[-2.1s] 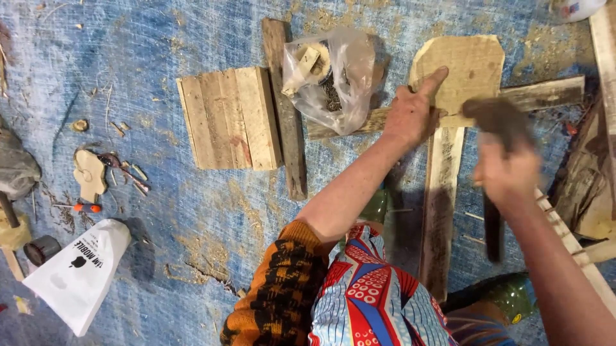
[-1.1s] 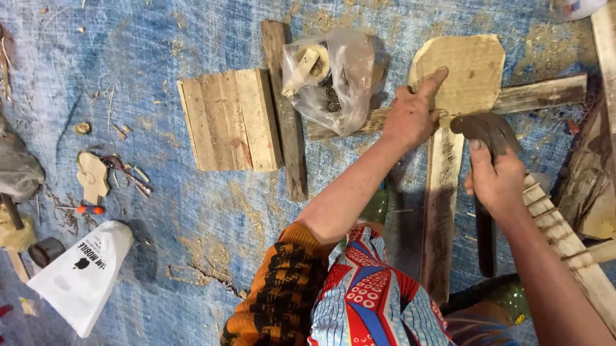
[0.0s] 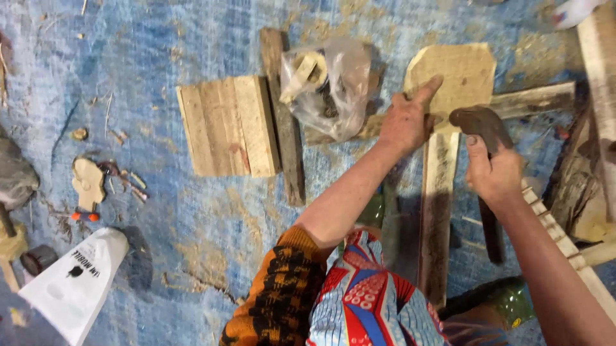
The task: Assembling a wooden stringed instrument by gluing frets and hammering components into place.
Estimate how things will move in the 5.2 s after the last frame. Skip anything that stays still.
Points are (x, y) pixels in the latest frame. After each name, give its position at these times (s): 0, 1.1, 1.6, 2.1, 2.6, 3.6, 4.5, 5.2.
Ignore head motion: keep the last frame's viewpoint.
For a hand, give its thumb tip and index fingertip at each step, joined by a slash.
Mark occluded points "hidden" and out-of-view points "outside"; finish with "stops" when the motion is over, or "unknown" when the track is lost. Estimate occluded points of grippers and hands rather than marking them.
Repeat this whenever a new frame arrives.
claw hammer with black handle: (489, 142) (519, 151) (519, 145) (520, 154) (546, 139) (559, 179) stops
wooden instrument with octagonal body and fretted neck: (446, 113) (451, 119) (451, 110) (448, 114) (450, 123) (449, 126) (447, 120) (447, 118)
left hand: (433, 122)/(438, 79) (431, 122)/(441, 78) (430, 122)/(440, 79) (430, 123)/(439, 83) (434, 131)/(439, 89) (434, 126)/(428, 89) (423, 109)/(460, 80) (422, 108)/(457, 77)
right hand: (478, 141)/(467, 123) (506, 152)/(490, 129) (497, 149)/(485, 129) (502, 154)/(482, 133) (535, 143)/(557, 147) (465, 130)/(495, 103) (462, 128)/(491, 96) (463, 126)/(493, 95)

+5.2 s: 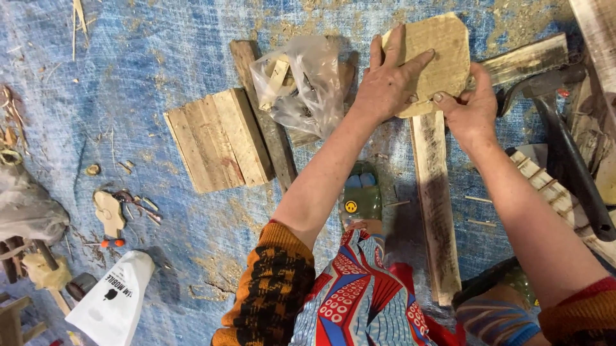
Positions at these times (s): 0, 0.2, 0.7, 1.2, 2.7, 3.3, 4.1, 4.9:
claw hammer with black handle: (560, 139) (560, 139) (560, 139) (560, 139) (467, 153) (454, 150) (470, 159) (481, 140)
left hand: (399, 91)/(427, 53) (404, 101)/(422, 43) (424, 96)/(429, 42) (425, 96)/(425, 42) (396, 101)/(412, 52) (404, 102)/(412, 55) (398, 105)/(414, 56) (406, 110)/(409, 61)
right hand: (443, 103)/(468, 65) (443, 102)/(469, 63) (480, 96)/(491, 86) (464, 88)/(470, 81) (454, 164)/(469, 156) (449, 165)/(462, 153) (456, 166)/(468, 157) (478, 143)/(471, 136)

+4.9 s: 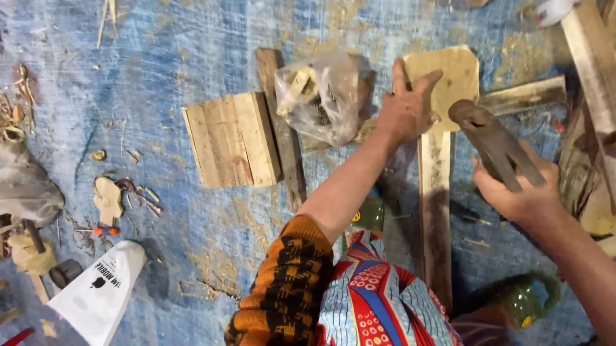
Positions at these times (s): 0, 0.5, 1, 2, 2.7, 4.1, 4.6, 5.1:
claw hammer with black handle: (501, 154) (488, 157) (488, 155) (490, 157) (490, 157) (493, 146) (501, 147) (480, 149)
left hand: (427, 121)/(437, 77) (420, 123)/(439, 76) (421, 118)/(444, 74) (422, 106)/(397, 99) (422, 108)/(407, 110) (416, 110)/(405, 103) stops
right hand: (497, 156)/(491, 149) (485, 171)/(496, 162) (479, 170)/(489, 157) (474, 170)/(487, 163) (474, 168)/(484, 163) (477, 161)/(489, 148) (483, 157)/(490, 157) (482, 162)/(486, 147)

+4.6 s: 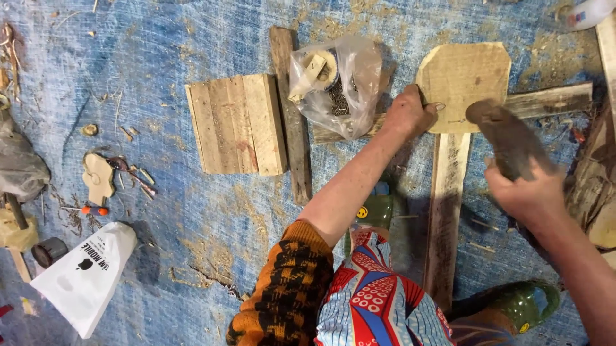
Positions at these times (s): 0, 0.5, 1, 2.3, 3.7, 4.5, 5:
claw hammer with black handle: (515, 152) (493, 153) (495, 154) (489, 151) (488, 160) (483, 148) (492, 150)
right hand: (495, 161)/(502, 161) (494, 166)/(500, 152) (492, 170)/(507, 166) (487, 170)/(509, 159) (486, 174)/(507, 161) (492, 172)/(507, 154) (492, 165)/(513, 145)

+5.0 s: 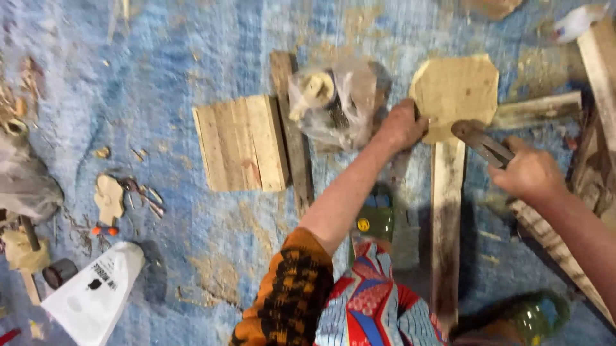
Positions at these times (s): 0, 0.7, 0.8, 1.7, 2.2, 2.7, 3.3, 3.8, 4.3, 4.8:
claw hammer with black handle: (495, 154) (522, 174) (494, 149) (488, 149) (487, 145) (496, 143) (572, 153) (564, 152) (518, 156) (493, 154)
wooden instrument with octagonal body and fretted neck: (450, 122) (450, 120) (454, 115) (454, 112) (452, 116) (456, 112) (458, 118) (463, 108) (462, 114) (464, 114)
left hand: (429, 117)/(414, 111) (424, 119)/(414, 112) (428, 119)/(414, 113) (430, 115)/(417, 108) (425, 112)/(416, 106) (423, 117)/(412, 111) (420, 105)/(413, 74) (438, 109)/(406, 75) (442, 114)/(412, 78) (441, 117)/(418, 79)
right hand: (495, 168)/(515, 148) (506, 173)/(516, 170) (501, 168)/(516, 153) (503, 160)/(488, 137) (494, 156)/(510, 142) (493, 163)/(519, 156) (570, 160)/(597, 146) (560, 168)/(585, 155) (510, 169)/(530, 160) (494, 167)/(516, 161)

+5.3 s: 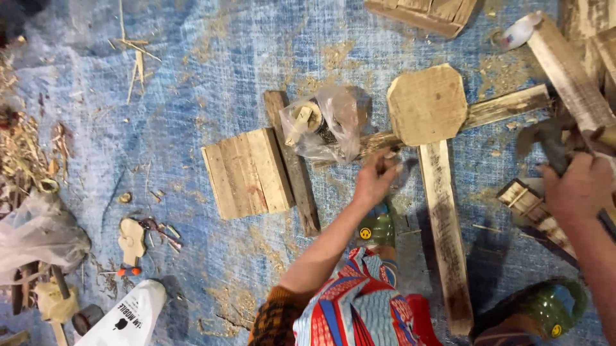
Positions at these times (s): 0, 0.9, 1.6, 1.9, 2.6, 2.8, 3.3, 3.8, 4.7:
claw hammer with black handle: (556, 156) outside stops
wooden instrument with octagonal body and fretted neck: (431, 130) (472, 94) (444, 29) (458, 35) (494, 134) (509, 156) (600, 292) (589, 235) (535, 157)
left hand: (398, 168)/(391, 146) (354, 217)/(345, 200) (343, 186)/(311, 84) (335, 140)/(329, 43) (510, 281)/(465, 133) (535, 318)/(475, 148) outside outside/(510, 144) (495, 261)/(478, 125)
right hand: (545, 165)/(575, 160) (454, 209)/(486, 171) (474, 209)/(456, 167) (472, 208)/(452, 164) (480, 226)/(463, 196) (489, 247)/(475, 205) outside outside (485, 236)/(499, 185)

